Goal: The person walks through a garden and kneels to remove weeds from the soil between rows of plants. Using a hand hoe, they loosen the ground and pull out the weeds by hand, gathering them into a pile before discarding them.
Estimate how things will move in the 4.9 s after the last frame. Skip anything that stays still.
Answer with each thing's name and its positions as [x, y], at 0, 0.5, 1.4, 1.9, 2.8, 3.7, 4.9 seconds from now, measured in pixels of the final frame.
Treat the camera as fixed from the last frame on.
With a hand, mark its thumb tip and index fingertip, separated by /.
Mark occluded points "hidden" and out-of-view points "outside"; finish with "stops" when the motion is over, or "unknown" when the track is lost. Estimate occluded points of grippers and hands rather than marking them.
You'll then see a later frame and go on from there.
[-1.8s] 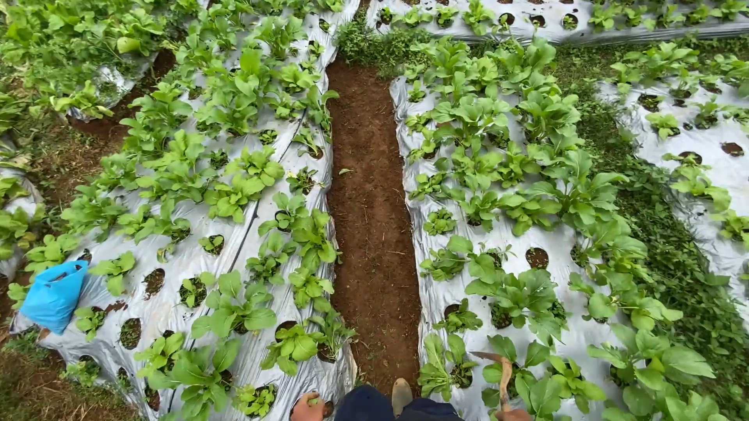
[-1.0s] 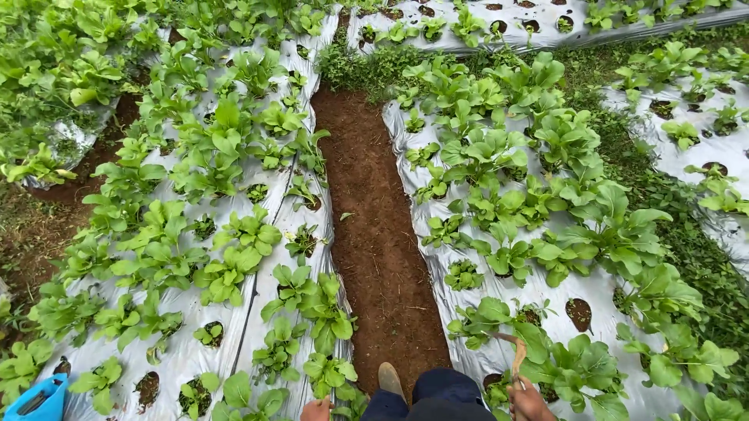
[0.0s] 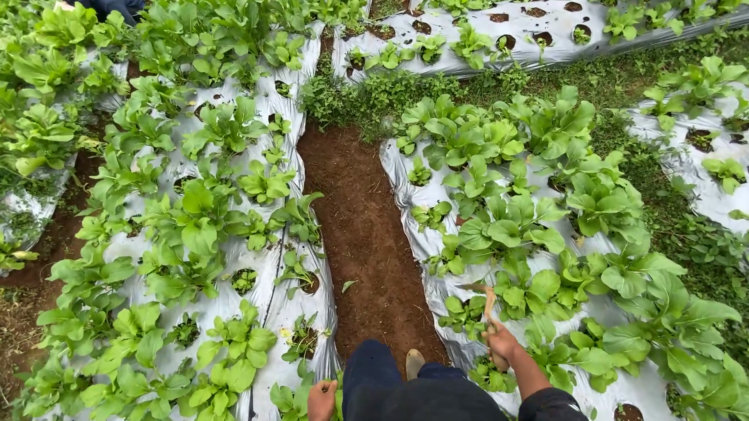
hand hoe with curved wooden handle: [489, 310] [410, 214] [382, 123] [386, 100] [368, 107] [380, 126] [366, 133]
left hand: [336, 377]/[334, 389] [302, 285]/[305, 289] [325, 220]/[320, 224] [319, 148]/[315, 150] [326, 112]/[322, 110] [353, 137]/[356, 137] [348, 132]/[352, 132]
right hand: [482, 334]/[489, 319] [403, 231]/[411, 224] [374, 133]/[384, 133] [378, 107]/[386, 109] [356, 110]/[363, 115] [361, 135]/[371, 133] [349, 138]/[358, 140]

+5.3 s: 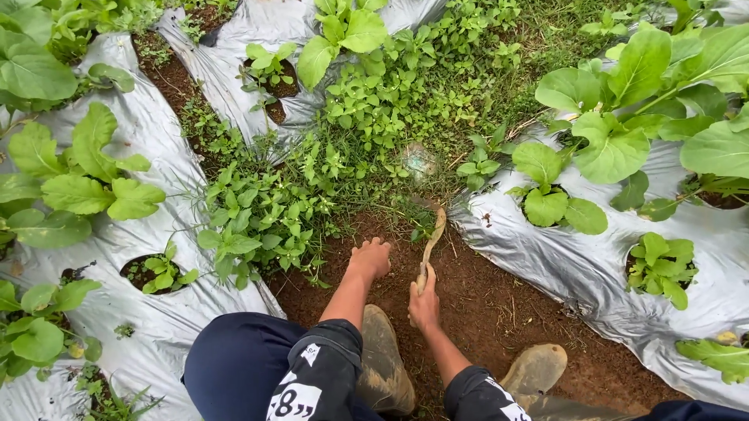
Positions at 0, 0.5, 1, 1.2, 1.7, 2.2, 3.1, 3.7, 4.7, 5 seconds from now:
hand hoe with curved wooden handle: [433, 239] [437, 214] [425, 216] [432, 237] [430, 241] [430, 230] [439, 239] [428, 236] [425, 261] [425, 229]
left hand: [389, 263]/[387, 249] [396, 277]/[386, 249] [390, 285]/[380, 260] [395, 266]/[386, 241] [410, 243]/[419, 219] [402, 277]/[385, 244] [386, 276]/[385, 247] [394, 289]/[368, 249] stops
right hand: [416, 282]/[429, 265] [429, 267]/[438, 246] [418, 267]/[427, 247] [429, 284]/[436, 264] [430, 287]/[437, 266] [429, 281]/[435, 259] [434, 291]/[441, 270] [427, 285]/[434, 263] [429, 309]/[433, 286] [427, 282]/[433, 260]

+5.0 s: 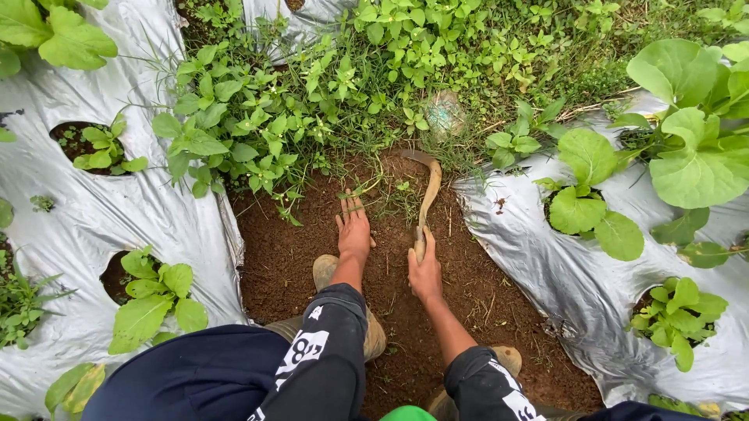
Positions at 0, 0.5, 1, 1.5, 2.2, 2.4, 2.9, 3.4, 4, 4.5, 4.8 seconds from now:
hand hoe with curved wooden handle: [428, 199] [423, 217] [424, 205] [420, 214] [467, 185] [465, 172] [478, 171] [480, 169] [481, 167] [457, 155] [436, 166]
dirty beige wrapper with teal print: [442, 116] [442, 116] [442, 116] [442, 116] [442, 116] [442, 116] [442, 116] [445, 109] [471, 87] [540, 32] [540, 32]
left hand: [373, 252]/[355, 199] [387, 247]/[364, 194] [384, 215]/[390, 203] [342, 183]/[342, 174] [374, 143]/[377, 133] [379, 131]/[384, 126] [436, 140]/[438, 138] [431, 141]/[445, 135] [468, 75]/[481, 68] [419, 124]/[432, 111] [369, 148]/[382, 128]
right hand: [410, 257]/[425, 235] [407, 273]/[421, 251] [409, 258]/[420, 234] [405, 266]/[417, 246] [439, 217]/[460, 204] [436, 200]/[454, 194] [457, 196]/[468, 192] [458, 194]/[470, 187] [455, 193]/[464, 194] [429, 196]/[436, 193] [408, 200]/[407, 203]

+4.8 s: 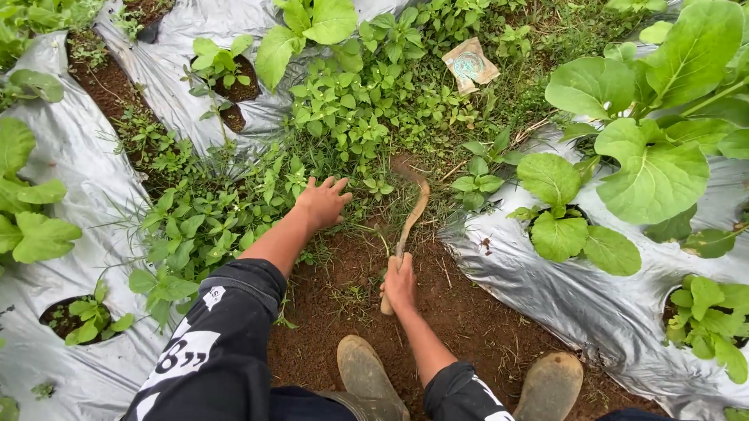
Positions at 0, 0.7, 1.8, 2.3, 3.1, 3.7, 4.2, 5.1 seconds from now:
hand hoe with curved wooden handle: [412, 218] [412, 207] [419, 211] [415, 208] [369, 239] [372, 237] [363, 231] [384, 206]
left hand: [343, 221]/[350, 197] [329, 214]/[339, 192] [320, 198]/[327, 191] [320, 199]/[329, 194] [320, 197]/[329, 192] [319, 196]/[328, 191] [317, 194]/[324, 190] [319, 199]/[333, 191]
right hand: [396, 259]/[396, 260] [390, 247]/[389, 251] [387, 245]/[388, 247] [392, 242]/[391, 247] [354, 279]/[354, 285] [355, 276]/[363, 277] [356, 262]/[355, 267] [371, 243]/[370, 248]

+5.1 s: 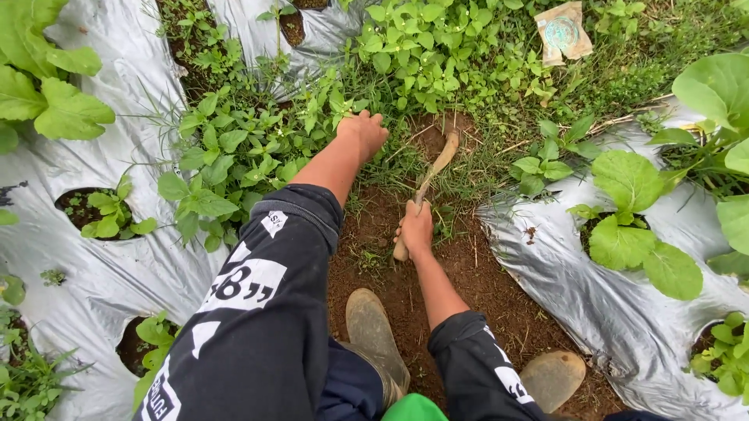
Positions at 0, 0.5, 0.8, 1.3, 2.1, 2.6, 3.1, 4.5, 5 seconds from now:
hand hoe with curved wooden handle: [435, 168] [414, 181] [416, 167] [413, 169] [464, 175] [459, 175] [457, 175] [434, 183] [427, 175]
left hand: [365, 143]/[380, 138] [367, 165]/[370, 164] [361, 167]/[357, 173] [367, 161]/[372, 156] [400, 146]/[410, 121] [394, 170]/[406, 154] [390, 172]/[392, 172] [365, 204]/[378, 180] [401, 203]/[392, 158]
right hand: [412, 203]/[408, 208] [398, 219]/[396, 226] [399, 208]/[398, 215] [398, 215]/[398, 220] [431, 220]/[429, 226] [430, 220]/[429, 225] [432, 221]/[429, 225] [412, 225]/[412, 230] [406, 222]/[407, 229]

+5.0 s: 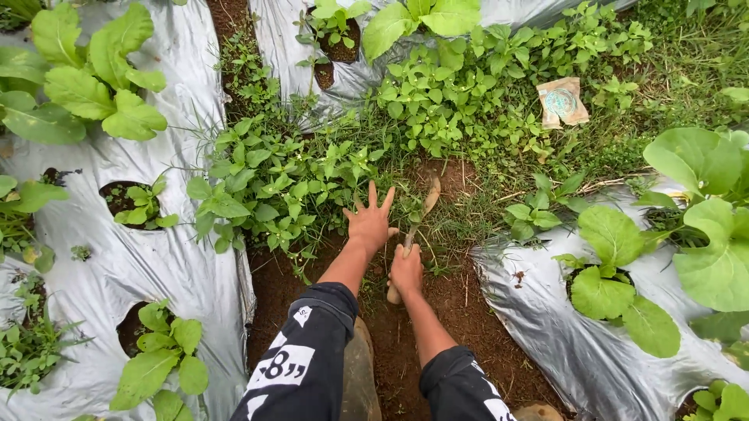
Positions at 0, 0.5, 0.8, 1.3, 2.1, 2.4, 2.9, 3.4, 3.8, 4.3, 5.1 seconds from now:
hand hoe with curved wooden handle: [424, 208] [426, 212] [398, 238] [425, 233] [392, 228] [422, 207] [403, 259] [472, 239] [453, 244] [438, 234] [406, 255]
left hand: [395, 229]/[392, 188] [377, 225]/[380, 212] [373, 278]/[359, 230] [377, 287]/[362, 233] [373, 283]/[356, 236] [379, 287]/[356, 235] [372, 270]/[355, 220] [391, 251]/[407, 229] [386, 243]/[389, 238] [361, 253]/[360, 247] [341, 230]/[353, 205]
right hand: [400, 249]/[400, 256] [403, 253]/[408, 255] [385, 283]/[386, 288] [403, 269]/[403, 274] [379, 266]/[380, 272] [400, 240]/[401, 245] [394, 305]/[405, 302] [434, 273]/[435, 278] [422, 282]/[422, 286] [412, 272]/[412, 278] [390, 297]/[391, 302]

